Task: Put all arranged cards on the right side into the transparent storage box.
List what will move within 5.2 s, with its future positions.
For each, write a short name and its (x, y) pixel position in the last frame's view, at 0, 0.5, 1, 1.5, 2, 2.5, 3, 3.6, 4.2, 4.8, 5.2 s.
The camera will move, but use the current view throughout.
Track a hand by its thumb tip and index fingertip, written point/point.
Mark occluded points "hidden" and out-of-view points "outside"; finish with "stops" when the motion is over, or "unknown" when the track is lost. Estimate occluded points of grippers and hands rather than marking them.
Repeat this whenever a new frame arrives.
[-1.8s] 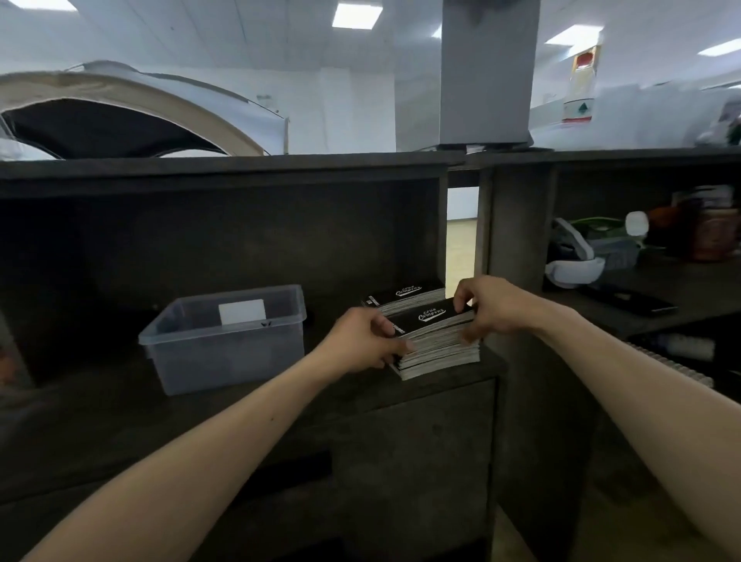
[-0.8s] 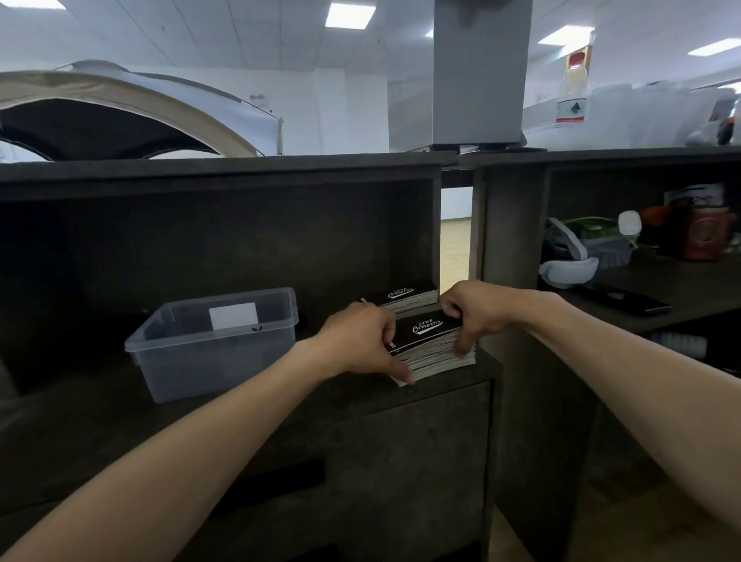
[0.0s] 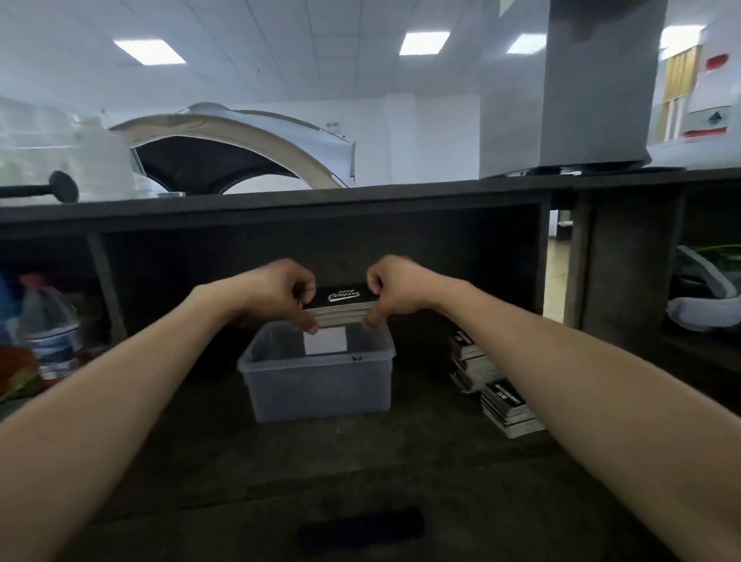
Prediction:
stack of black cards: (340, 305) (321, 376) (324, 365) (325, 372) stops
stack of black cards: (513, 410) (513, 410) (513, 410) (513, 410) (541, 399) (538, 409) (390, 318) (321, 340) (325, 339) (329, 344) (329, 344)
stack of black cards: (467, 346) (467, 346) (467, 346) (467, 346) (467, 346) (467, 346) (467, 346) (467, 346) (467, 346) (510, 346) (513, 347)
left hand: (316, 335)/(310, 307) (304, 359)/(299, 365) (303, 349)/(297, 355) (373, 317)/(359, 312) (536, 429)/(505, 403) (533, 452)/(508, 416) (364, 345)/(355, 320) (291, 349)/(294, 340) (295, 358)/(295, 341) (504, 374)/(474, 348) (488, 383)/(471, 345)
right hand: (367, 332)/(377, 301) (346, 355)/(348, 346) (350, 348)/(352, 339) (394, 317)/(413, 312) (563, 418)/(556, 386) (584, 449)/(566, 399) (416, 346)/(411, 307) (346, 340)/(340, 326) (351, 344)/(342, 324) (521, 371)/(507, 335) (546, 373)/(532, 330)

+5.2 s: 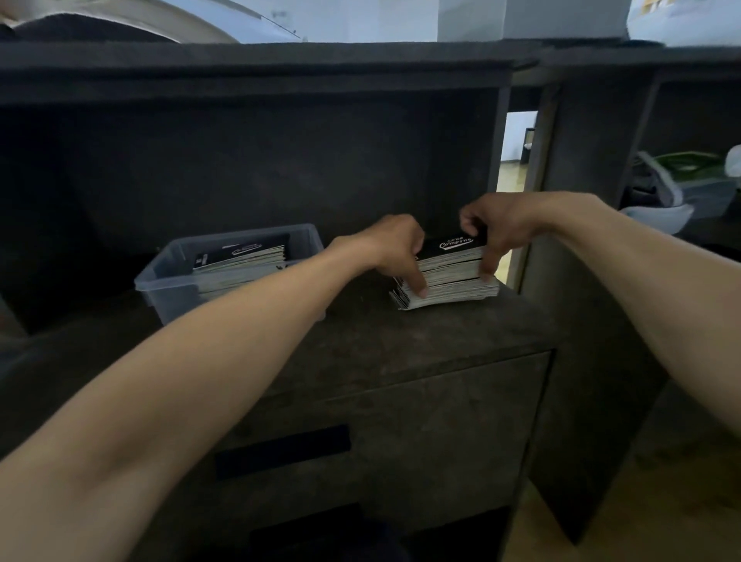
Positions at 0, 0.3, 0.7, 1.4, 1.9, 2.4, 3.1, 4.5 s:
stack of black cards: (452, 256) (447, 244) (407, 220) (236, 260) (240, 309) (245, 308) (245, 314) (257, 314)
left hand: (425, 297)/(409, 257) (422, 283)/(403, 241) (377, 257)/(360, 216) (200, 287)/(178, 249) (196, 296)/(191, 278) (212, 299)/(208, 284) (212, 303)/(217, 292) (229, 267)/(245, 255)
right hand: (487, 284)/(477, 239) (486, 265)/(470, 225) (447, 241)/(435, 200) (279, 267)/(266, 245) (257, 264)/(266, 267) (218, 247)/(260, 254) (277, 264)/(295, 281) (284, 242)/(284, 245)

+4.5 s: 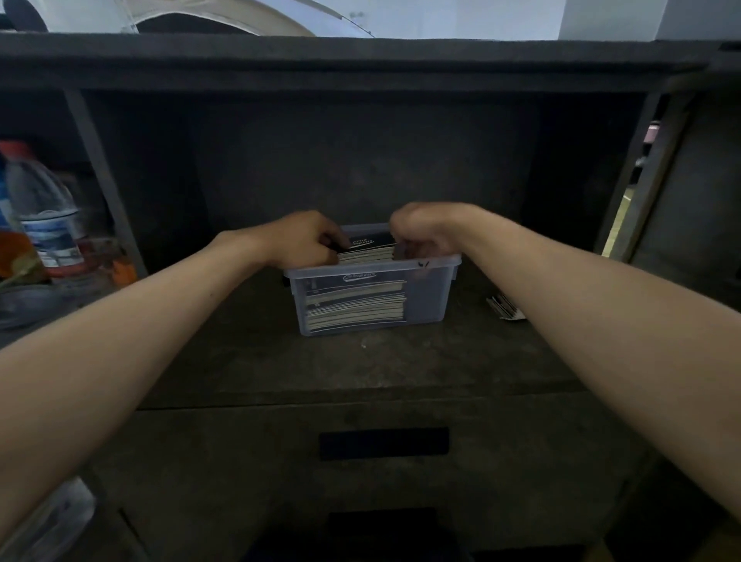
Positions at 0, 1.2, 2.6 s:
stack of black cards: (506, 308) (568, 293) (358, 259)
left hand: (336, 256)/(350, 246) (536, 312)/(533, 282) (357, 228)/(342, 225)
right hand: (396, 237)/(392, 240) (602, 325)/(597, 285) (373, 219)/(380, 213)

